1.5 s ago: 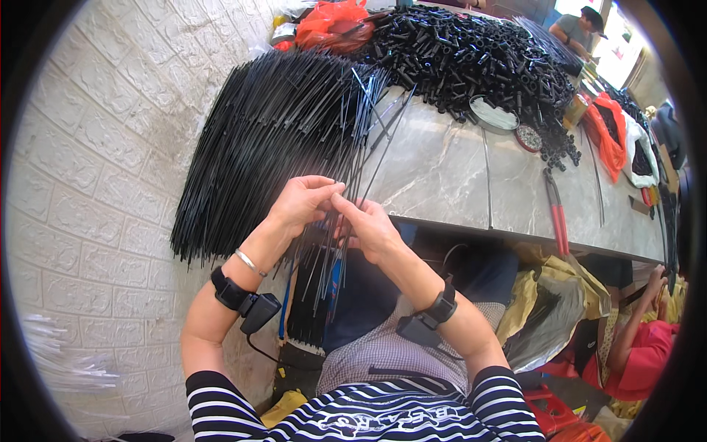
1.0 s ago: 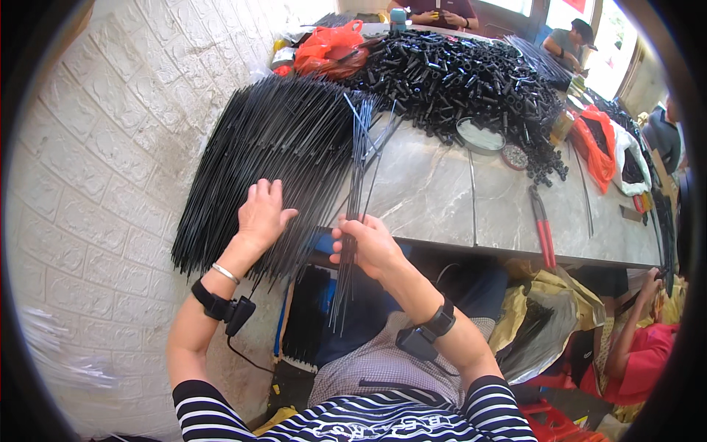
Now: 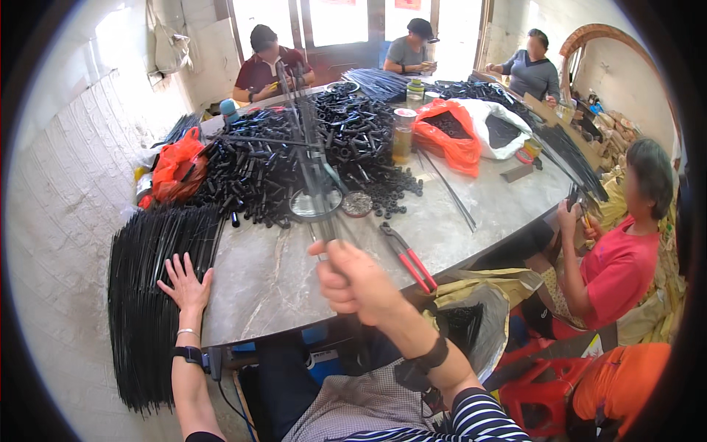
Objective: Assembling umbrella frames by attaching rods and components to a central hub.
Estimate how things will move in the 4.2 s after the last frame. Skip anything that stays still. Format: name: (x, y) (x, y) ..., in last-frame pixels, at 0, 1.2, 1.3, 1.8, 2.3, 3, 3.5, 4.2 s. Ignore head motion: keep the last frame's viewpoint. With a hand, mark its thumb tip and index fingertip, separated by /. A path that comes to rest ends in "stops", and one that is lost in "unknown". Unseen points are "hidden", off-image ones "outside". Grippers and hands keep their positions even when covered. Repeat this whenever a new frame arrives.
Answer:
bundle of black umbrella ribs: (320, 199) (301, 262) (311, 269) (382, 247) (295, 267) (277, 293) (284, 299) (298, 292)
left hand: (208, 272)/(184, 255) (300, 265)/(301, 274) (302, 263)/(304, 271) (222, 243)/(250, 256) (275, 263)/(283, 260) (288, 272)/(263, 232) (298, 284)/(304, 253) (301, 269)/(309, 255)
right hand: (331, 246)/(310, 250) (323, 305)/(313, 312) (328, 302)/(317, 308) (388, 258)/(368, 249) (317, 301)/(308, 305) (314, 344)/(301, 345) (326, 362)/(309, 361) (324, 343)/(313, 341)

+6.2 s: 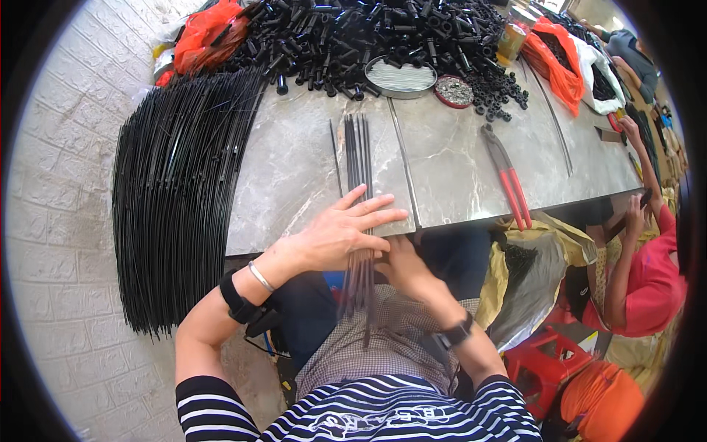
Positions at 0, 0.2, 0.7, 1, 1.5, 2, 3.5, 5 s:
left hand: (374, 258)/(380, 247) (374, 261)/(382, 248) (378, 256)/(399, 245) (373, 256)/(399, 244) (368, 260)/(396, 249) (367, 264)/(395, 252) unknown
right hand: (382, 254)/(379, 244) (422, 218)/(420, 222) (343, 177)/(369, 161) (346, 180)/(368, 163) (367, 168)/(350, 147) (378, 95)/(374, 94) (388, 118)/(383, 117) (376, 125)/(372, 123)

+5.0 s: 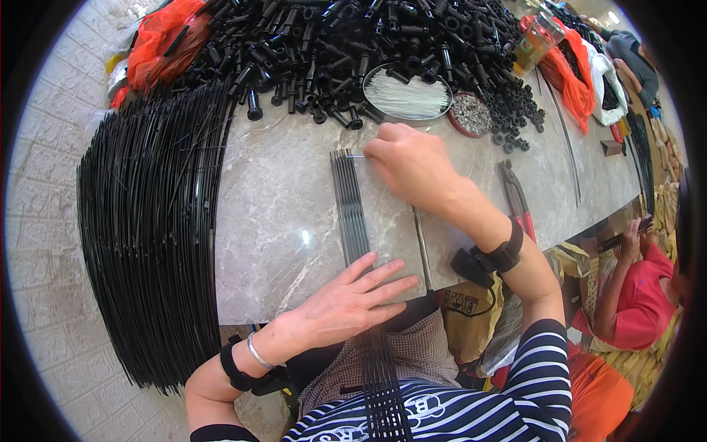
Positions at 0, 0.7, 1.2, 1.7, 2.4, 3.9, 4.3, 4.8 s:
left hand: (366, 319)/(401, 307) (365, 317)/(399, 307) (363, 316)/(397, 307) (361, 315)/(394, 309) (362, 317)/(394, 308) (363, 315)/(394, 307) (362, 316)/(391, 308) (365, 314)/(384, 307)
right hand: (381, 157)/(375, 152) (384, 155)/(379, 154) (379, 154)/(374, 151) (379, 156)/(372, 152) (375, 158)/(372, 155) (369, 159)/(364, 156) (359, 158)/(356, 155) (377, 151)/(372, 146)

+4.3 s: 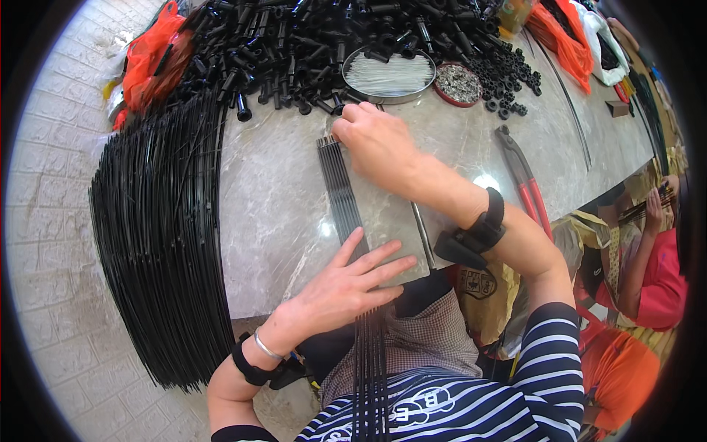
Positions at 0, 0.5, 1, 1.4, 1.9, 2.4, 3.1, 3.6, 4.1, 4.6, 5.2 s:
thin silver wire: hidden hidden hidden hidden hidden hidden hidden (391, 70) (373, 117) (365, 126) (363, 127)
right hand: (349, 143)/(347, 140) (367, 134)/(361, 130) (361, 137)/(346, 129) (385, 83)/(382, 81) (404, 75)/(407, 75) (406, 66)/(407, 67) (400, 69)/(402, 72) (403, 71)/(403, 67) (399, 114)/(389, 113) (397, 120)/(387, 120) (396, 121)/(385, 120)

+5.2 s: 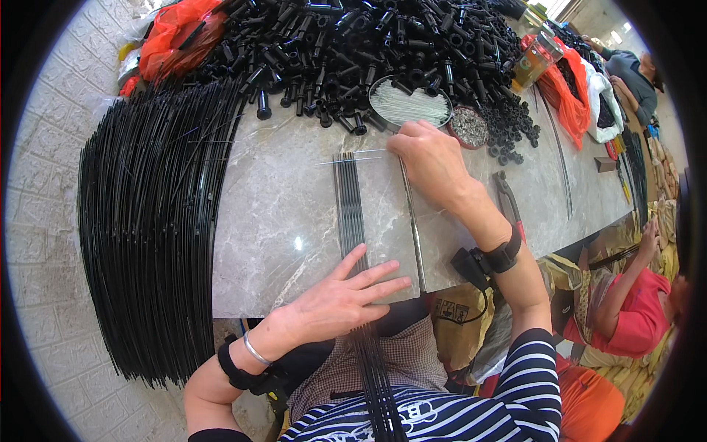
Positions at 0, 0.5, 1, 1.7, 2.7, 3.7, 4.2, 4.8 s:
bundle of black umbrella ribs: (355, 261) (355, 261) (353, 261) (354, 262) (353, 262) (339, 241) (353, 261) (357, 262)
thin silver wire: (376, 150) (375, 151) (369, 152) (364, 151) (363, 154) (351, 153) (345, 153) (344, 154)
right hand: (408, 150)/(397, 148) (406, 150)/(396, 148) (397, 155)/(393, 154) (388, 151)/(386, 150) (385, 150)/(380, 149) (358, 161)/(358, 158) (375, 153)/(373, 149) (371, 150)/(365, 149)

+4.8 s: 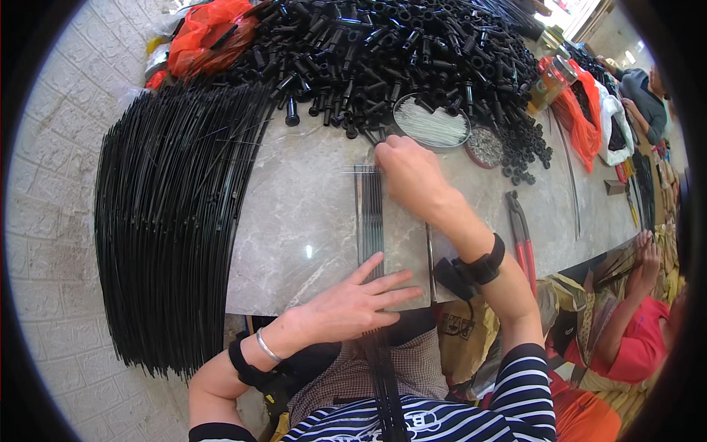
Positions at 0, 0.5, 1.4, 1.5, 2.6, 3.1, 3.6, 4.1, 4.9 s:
bundle of black umbrella ribs: (371, 271) (369, 271) (391, 280) (381, 286) (374, 297) (381, 310) (420, 329) (379, 335) (376, 335)
thin silver wire: (370, 166) (364, 166) (383, 212) stops
left hand: (371, 324)/(385, 320) (369, 323)/(388, 320) (388, 308)/(421, 294) (387, 306)/(419, 292) (382, 304)/(412, 285) (379, 324)/(404, 299) (377, 366)/(387, 356) (396, 379)/(419, 376) (407, 367)/(429, 361)
right hand: (392, 164)/(386, 163) (385, 166)/(378, 162) (389, 347)/(380, 329) (388, 350)/(380, 330) (394, 385)/(387, 380) (379, 387)/(373, 383) (368, 412)/(365, 404) (441, 125)/(436, 115) (484, 176)/(478, 171)

